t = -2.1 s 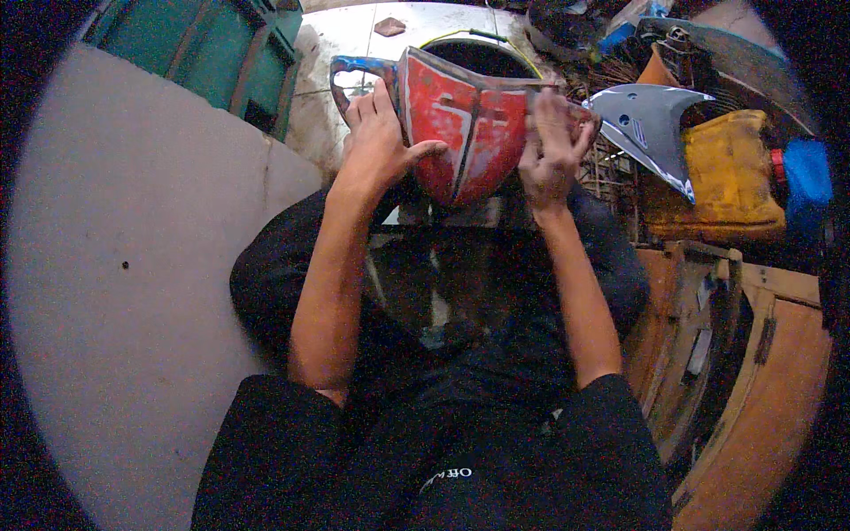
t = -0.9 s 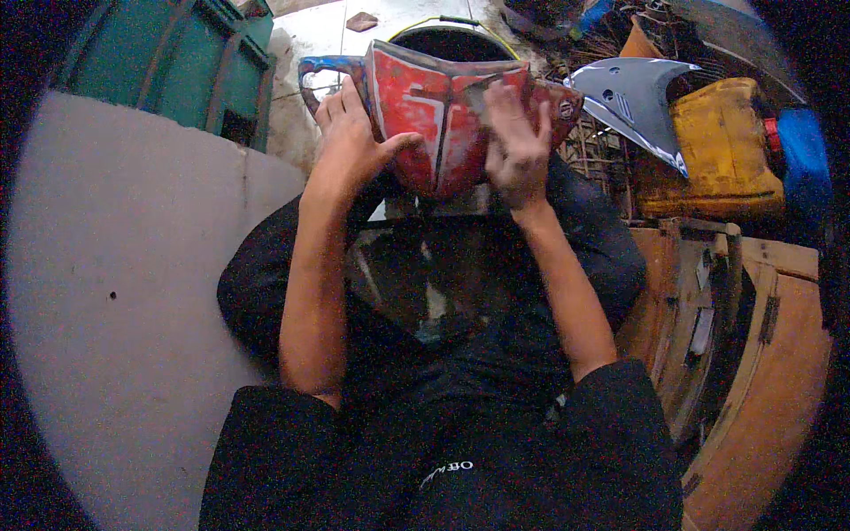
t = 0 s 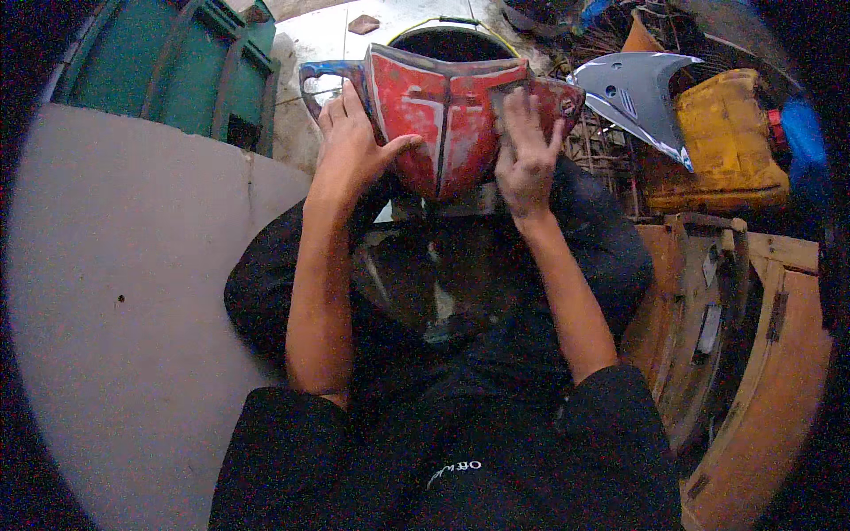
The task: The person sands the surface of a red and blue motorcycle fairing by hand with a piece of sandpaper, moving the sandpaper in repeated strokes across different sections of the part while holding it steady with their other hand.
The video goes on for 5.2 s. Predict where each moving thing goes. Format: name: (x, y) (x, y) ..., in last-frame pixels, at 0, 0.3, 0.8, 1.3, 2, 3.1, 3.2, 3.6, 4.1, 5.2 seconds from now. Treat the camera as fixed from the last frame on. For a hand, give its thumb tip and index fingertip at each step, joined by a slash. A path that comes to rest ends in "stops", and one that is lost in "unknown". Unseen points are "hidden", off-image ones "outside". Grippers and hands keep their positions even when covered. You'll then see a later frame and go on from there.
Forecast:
piece of sandpaper: (506, 104) (463, 117) (495, 92) (472, 111) (496, 115) (484, 138) (470, 151) (456, 161) (453, 156) (465, 139)
right hand: (511, 138)/(504, 96) (481, 151)/(464, 116) (492, 124)/(492, 84) (489, 143)/(473, 104) (491, 152)/(477, 114) (486, 164)/(484, 130) (473, 181)/(465, 147) (461, 186)/(453, 156) (462, 182)/(452, 153) (460, 167)/(456, 131)

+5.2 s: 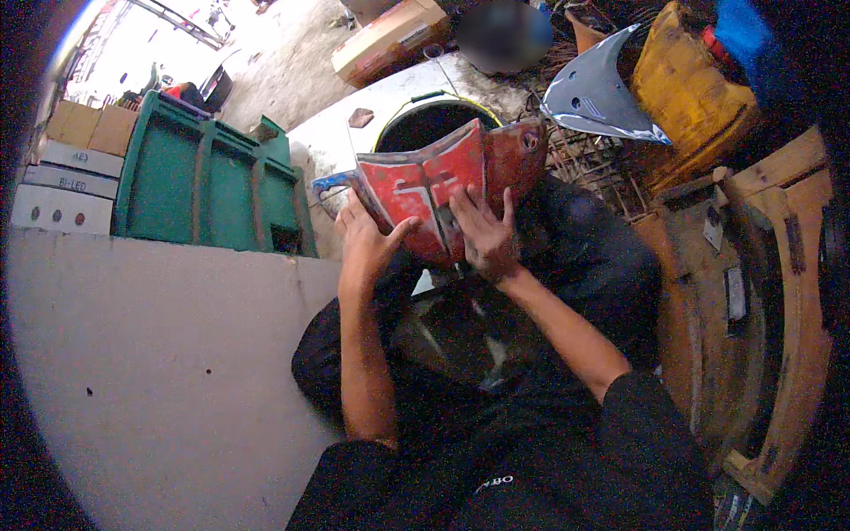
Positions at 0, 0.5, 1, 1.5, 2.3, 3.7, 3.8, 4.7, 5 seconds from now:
piece of sandpaper: (460, 204) (447, 195) (443, 195) (443, 209) (468, 209) (471, 215) (465, 234) (465, 210) (460, 176)
right hand: (464, 229)/(449, 201) (458, 227)/(441, 201) (454, 221)/(435, 196) (455, 233)/(434, 213) (479, 231)/(463, 210) (481, 237)/(462, 215) (473, 252)/(455, 234) (470, 240)/(459, 216) (457, 191)/(452, 165)

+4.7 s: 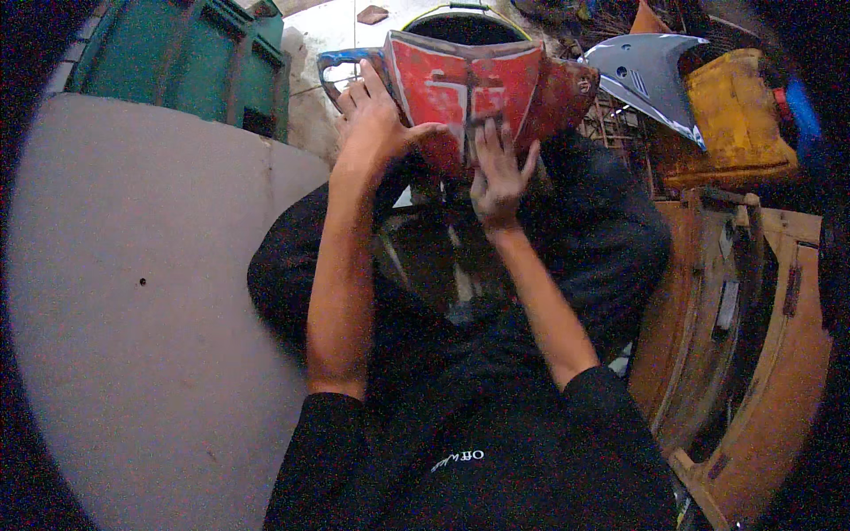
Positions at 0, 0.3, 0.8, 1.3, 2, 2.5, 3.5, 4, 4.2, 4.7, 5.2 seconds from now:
piece of sandpaper: (485, 129) (492, 92) (478, 136) (476, 134) (476, 106) (475, 86) (490, 108) (487, 118) (488, 72) (488, 66) (480, 138)
left hand: (442, 131)/(358, 65) (438, 129)/(353, 63) (442, 135)/(342, 77) (443, 137)/(348, 76) (441, 138)/(350, 74) (442, 136)/(351, 70) (441, 132)/(353, 67) (441, 130)/(355, 66) (444, 130)/(360, 65) (441, 128)/(357, 63) (447, 135)/(359, 71)
right hand: (480, 162)/(477, 133) (483, 107)/(486, 78) (481, 147)/(488, 119) (477, 144)/(482, 116) (478, 127)/(475, 102) (473, 106)/(475, 82) (488, 124)/(487, 100) (485, 134)/(484, 109) (485, 91)/(484, 66) (483, 70)/(483, 46) (480, 147)/(483, 122)

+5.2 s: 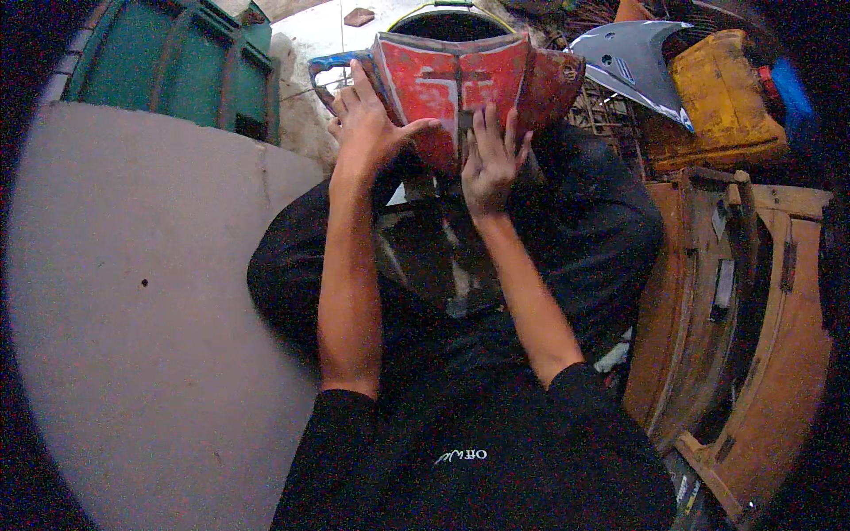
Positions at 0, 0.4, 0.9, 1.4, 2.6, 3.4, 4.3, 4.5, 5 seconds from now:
piece of sandpaper: (470, 127) (472, 81) (473, 41) (462, 84) (463, 103) (490, 91) (493, 87) (493, 80) (474, 99)
right hand: (470, 136)/(473, 112) (467, 99)/(470, 75) (467, 40)/(466, 24) (461, 99)/(461, 74) (463, 124)/(467, 97) (490, 114)/(492, 81) (503, 115)/(492, 79) (506, 109)/(497, 73) (491, 136)/(473, 106)

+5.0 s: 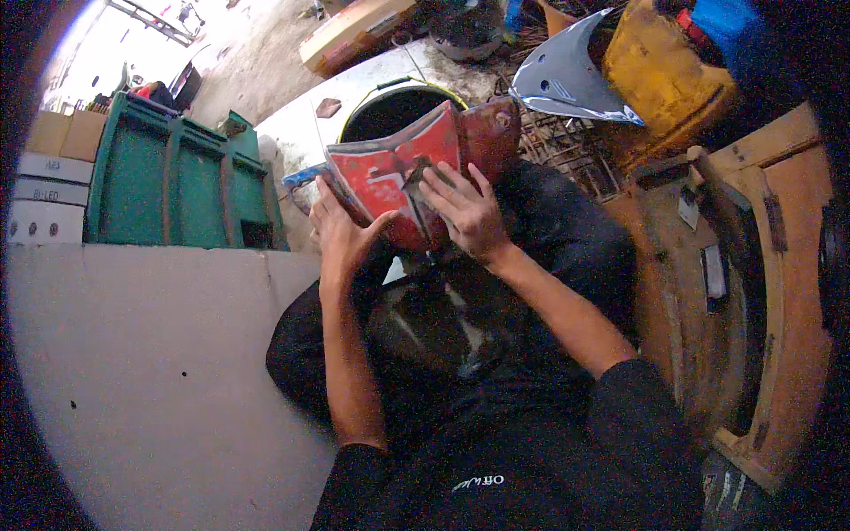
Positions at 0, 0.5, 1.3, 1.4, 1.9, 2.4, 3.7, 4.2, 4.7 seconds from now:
piece of sandpaper: (422, 181) (429, 185) (427, 182) (434, 173) (427, 190) (435, 177) (414, 192) (431, 166) (425, 174)
right hand: (447, 208)/(423, 188) (435, 214)/(428, 203) (441, 203)/(423, 183) (447, 195)/(427, 175) (442, 212)/(425, 192) (446, 205)/(430, 185) (433, 209)/(418, 198) (447, 189)/(424, 172) (448, 201)/(420, 184)

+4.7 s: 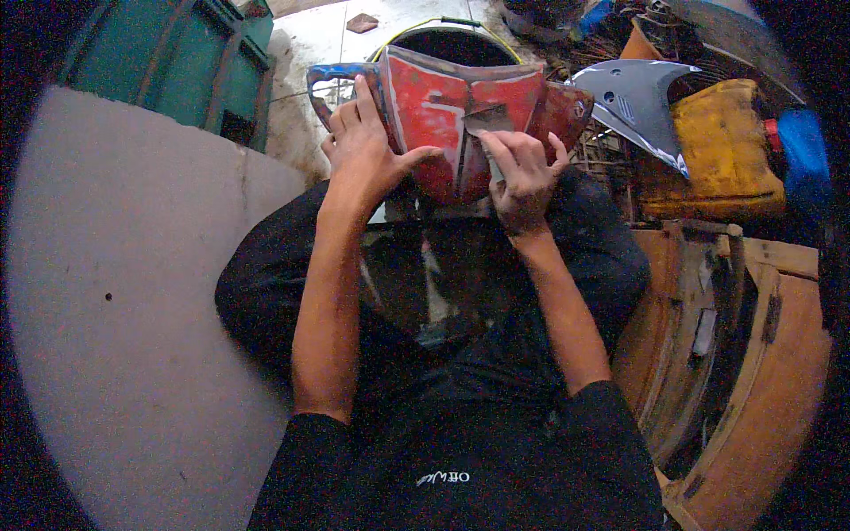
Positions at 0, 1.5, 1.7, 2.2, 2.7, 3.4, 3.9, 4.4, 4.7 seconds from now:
piece of sandpaper: (489, 125) (504, 118) (501, 115) (487, 123) (514, 111) (489, 125) (514, 117) (488, 119) (505, 117)
right hand: (498, 163)/(481, 133) (508, 150)/(503, 123) (498, 154)/(487, 127) (505, 155)/(494, 126) (518, 140)/(511, 116) (502, 156)/(488, 133) (517, 146)/(507, 121) (500, 152)/(486, 129) (508, 154)/(498, 125)

